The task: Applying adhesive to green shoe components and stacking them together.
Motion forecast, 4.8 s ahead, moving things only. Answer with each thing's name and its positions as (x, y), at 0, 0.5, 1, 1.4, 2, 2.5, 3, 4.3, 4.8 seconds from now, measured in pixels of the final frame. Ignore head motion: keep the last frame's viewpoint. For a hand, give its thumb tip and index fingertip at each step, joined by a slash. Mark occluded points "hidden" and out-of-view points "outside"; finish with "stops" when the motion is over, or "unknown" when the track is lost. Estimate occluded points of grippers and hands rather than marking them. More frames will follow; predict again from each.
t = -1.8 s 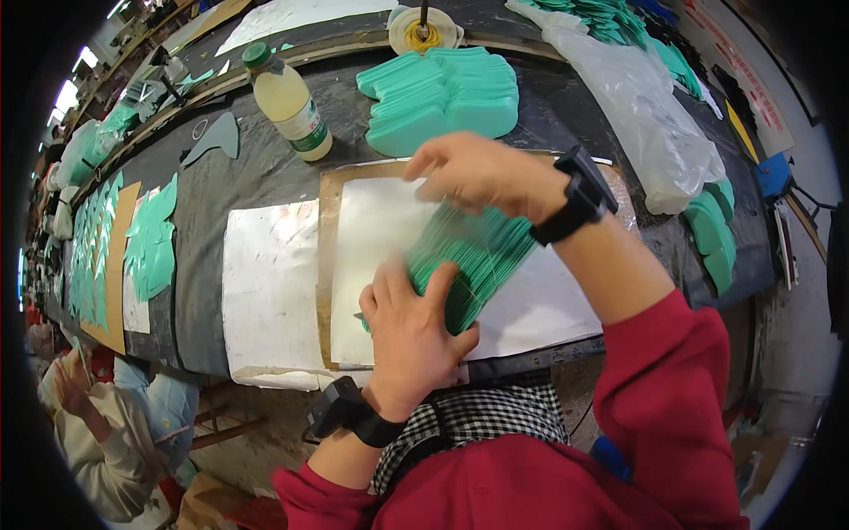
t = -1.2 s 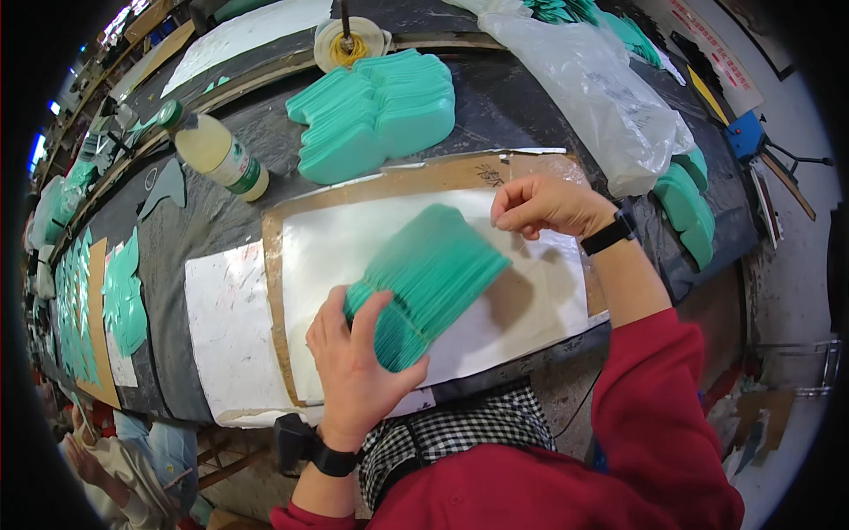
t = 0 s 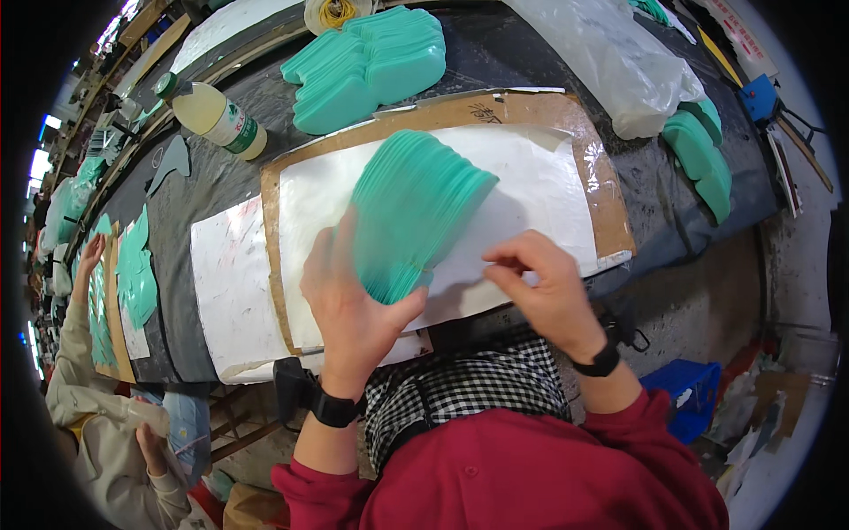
stack of green shoe pieces: (411, 215) (401, 201) (403, 197) (417, 219) (387, 215) (366, 204) (382, 223) (380, 131) (385, 116)
yellow rubber band: (458, 268) (438, 263) (412, 257) (522, 163) (561, 83) outside outside hidden hidden
left hand: (411, 285)/(356, 208) (432, 269)/(345, 209) (426, 281)/(345, 198) (402, 304)/(351, 208) (386, 299)/(319, 216) (362, 287)/(318, 212) (367, 303)/(330, 230) (355, 191)/(381, 114) (354, 166)/(381, 81)
right hand: (493, 275)/(492, 257) (422, 258)/(419, 253) (425, 252)/(434, 265) (532, 158)/(529, 168) (568, 83)/(575, 93) outside outside (443, 161)/(421, 95) (438, 139)/(410, 72)

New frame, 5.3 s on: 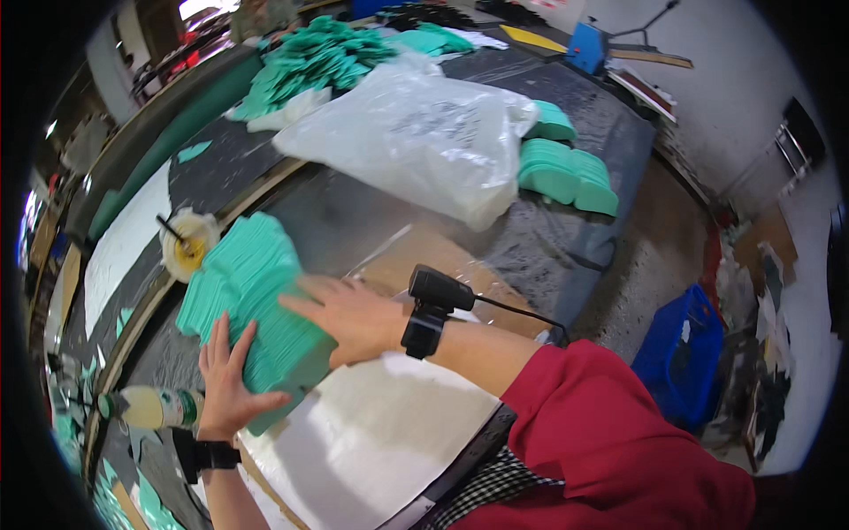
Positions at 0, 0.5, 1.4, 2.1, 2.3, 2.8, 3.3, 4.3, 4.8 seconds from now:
stack of green shoe pieces: (566, 176) (574, 174) (574, 184) (573, 183) (573, 179) (571, 169) (576, 166) (590, 167) (506, 435)
yellow rubber band: hidden (583, 167) (582, 165) (584, 166) (585, 163) hidden hidden (601, 186) hidden
small grey fabric piece: hidden hidden (244, 467) (282, 482) (282, 489) (300, 504) (309, 507) (326, 504) hidden
left hand: (289, 400)/(251, 326) (211, 383)/(203, 363) (226, 448)/(220, 433) (269, 462)/(257, 448) (269, 468)/(256, 454) (289, 478)/(278, 464) (298, 482)/(286, 469) (316, 476)/(305, 462) (509, 474)/(484, 433)
right hand: (335, 352)/(290, 297) (607, 193)/(611, 179) (567, 210)/(571, 183) (564, 210)/(568, 186) (564, 201)/(570, 178) (556, 186)/(546, 155) (570, 172)/(558, 148) (615, 170)/(612, 115) (594, 405)/(504, 280)

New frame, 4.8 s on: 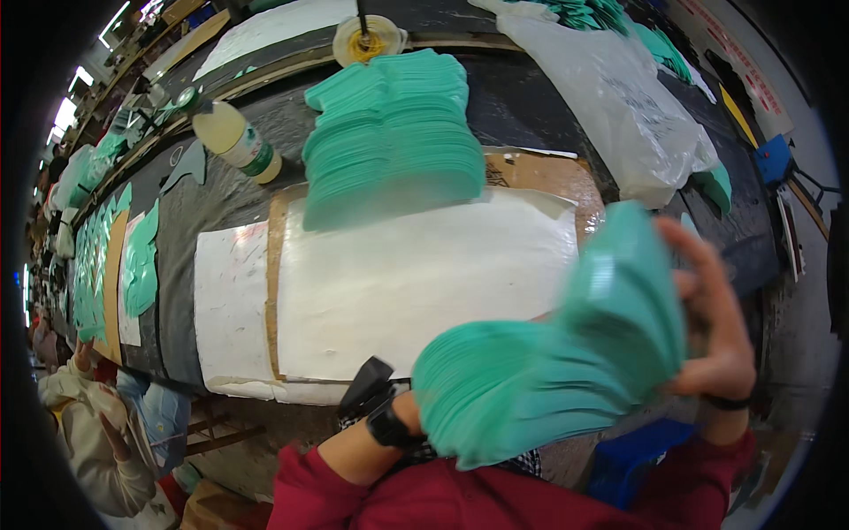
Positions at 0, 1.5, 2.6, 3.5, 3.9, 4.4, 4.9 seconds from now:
stack of green shoe pieces: (557, 364) (452, 271) (444, 292) (467, 258) (470, 255) (470, 251) (473, 248)
yellow rubber band: hidden (461, 261) (439, 289) (462, 266) stops
small grey fabric piece: hidden (393, 339) (537, 137) stops
left hand: (504, 418)/(523, 358) (356, 276)/(405, 256) (377, 349)/(405, 249) (421, 347)/(442, 233) (433, 329)/(439, 218) stops
right hand: (661, 382)/(658, 222) (410, 375)/(402, 335) (575, 162)/(584, 134) (556, 293)/(547, 272) (514, 329)/(513, 310) (476, 347)/(487, 311) (476, 320)/(481, 310)

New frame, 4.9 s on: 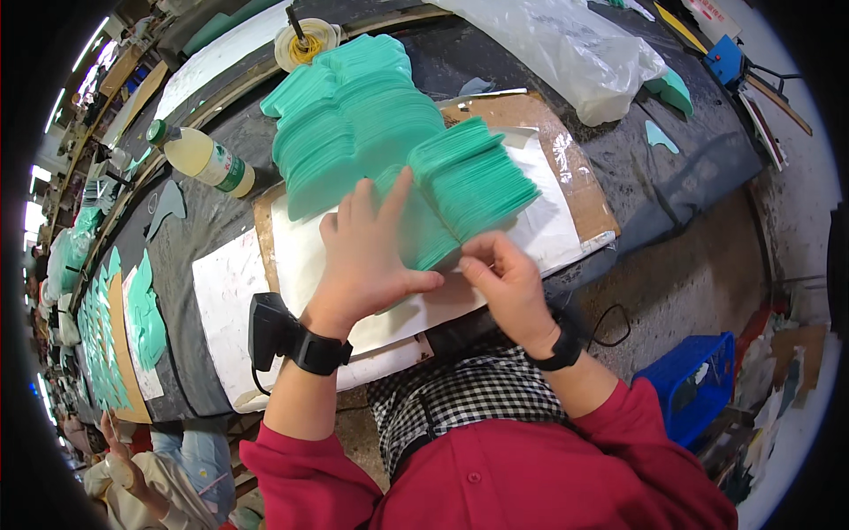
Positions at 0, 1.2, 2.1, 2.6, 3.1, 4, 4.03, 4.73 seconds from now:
stack of green shoe pieces: (444, 196) (424, 195) (388, 250) (393, 287) (374, 216) (335, 258) stops
yellow rubber band: (438, 215) (418, 193) (386, 263) (407, 301) (386, 233) (380, 194) (385, 196) (397, 210)
left hand: (430, 282)/(403, 171) (315, 201)/(327, 198) (256, 254)/(266, 239) (319, 293)/(306, 264) (302, 250)/(289, 230) (364, 220)/(349, 181) (361, 210)/(356, 180) (367, 222)/(380, 211)
right hand: (468, 262)/(470, 251) (490, 115)/(467, 121) (480, 159)/(479, 204) (476, 258)/(474, 218) (440, 162)/(437, 144) (393, 207)/(393, 192) (395, 205)/(395, 189) (406, 203)/(407, 199)

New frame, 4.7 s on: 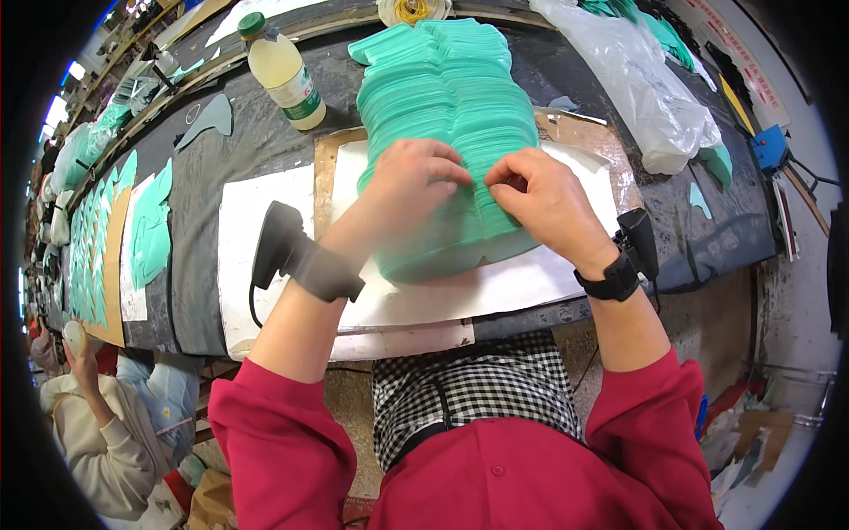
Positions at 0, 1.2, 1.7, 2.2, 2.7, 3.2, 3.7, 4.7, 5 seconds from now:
stack of green shoe pieces: (458, 219) (458, 219) (497, 193) (495, 186) (511, 188) (524, 187) (533, 183) (519, 179) (526, 178)
yellow rubber band: (478, 192) (477, 182) (496, 184) (457, 150) (504, 141) (527, 157) (533, 169) (490, 219) (504, 210)
left hand: (451, 194)/(464, 187) (469, 188)/(464, 179) (487, 262)/(464, 168) (487, 258)/(481, 189) (484, 261)/(474, 192) (473, 263)/(463, 187) (472, 265)/(460, 189) (468, 275)/(469, 197) (470, 272)/(472, 197)
right hand: (500, 188)/(499, 184) (496, 173)/(487, 184) (503, 180)/(511, 200) (457, 147)/(473, 153) (527, 143)/(542, 153) (583, 188)/(569, 191) (592, 224)/(586, 225) (545, 146)/(553, 152) (542, 132)/(546, 132)

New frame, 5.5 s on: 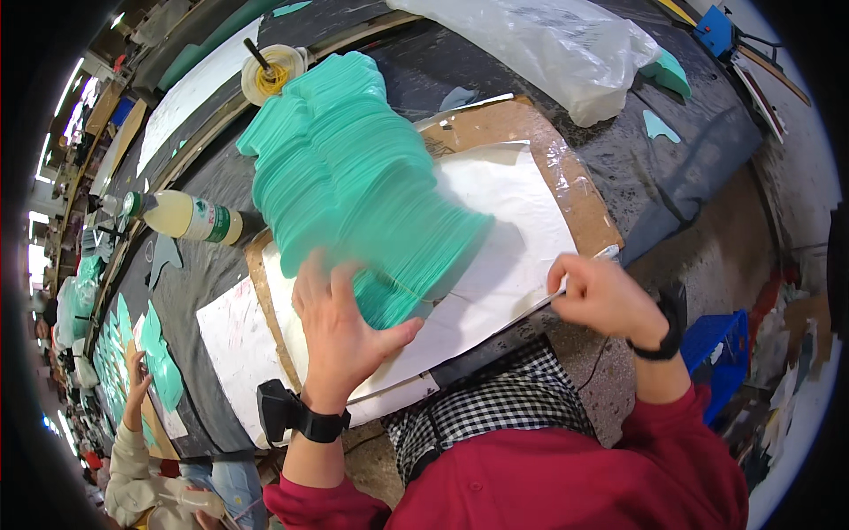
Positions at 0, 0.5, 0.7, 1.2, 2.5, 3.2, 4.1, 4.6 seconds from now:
stack of green shoe pieces: (398, 249) (404, 231) (398, 228) (402, 245) (408, 241) (395, 233) (400, 273) (400, 273)
yellow rubber band: (491, 302) (408, 282) hidden hidden (525, 283) outside (282, 31) hidden
left hand: (406, 323)/(360, 264) (413, 311)/(369, 250) (424, 315)/(371, 252) (415, 326)/(375, 272) (403, 322)/(367, 264) (423, 317)/(416, 269) (343, 387)/(330, 379) (339, 396)/(334, 381)
right hand: (563, 304)/(561, 295) (425, 287)/(433, 271) (414, 281)/(415, 273) (349, 214)/(343, 208) (606, 259)/(601, 252) outside (277, 20)/(283, 23) (600, 59)/(605, 50)

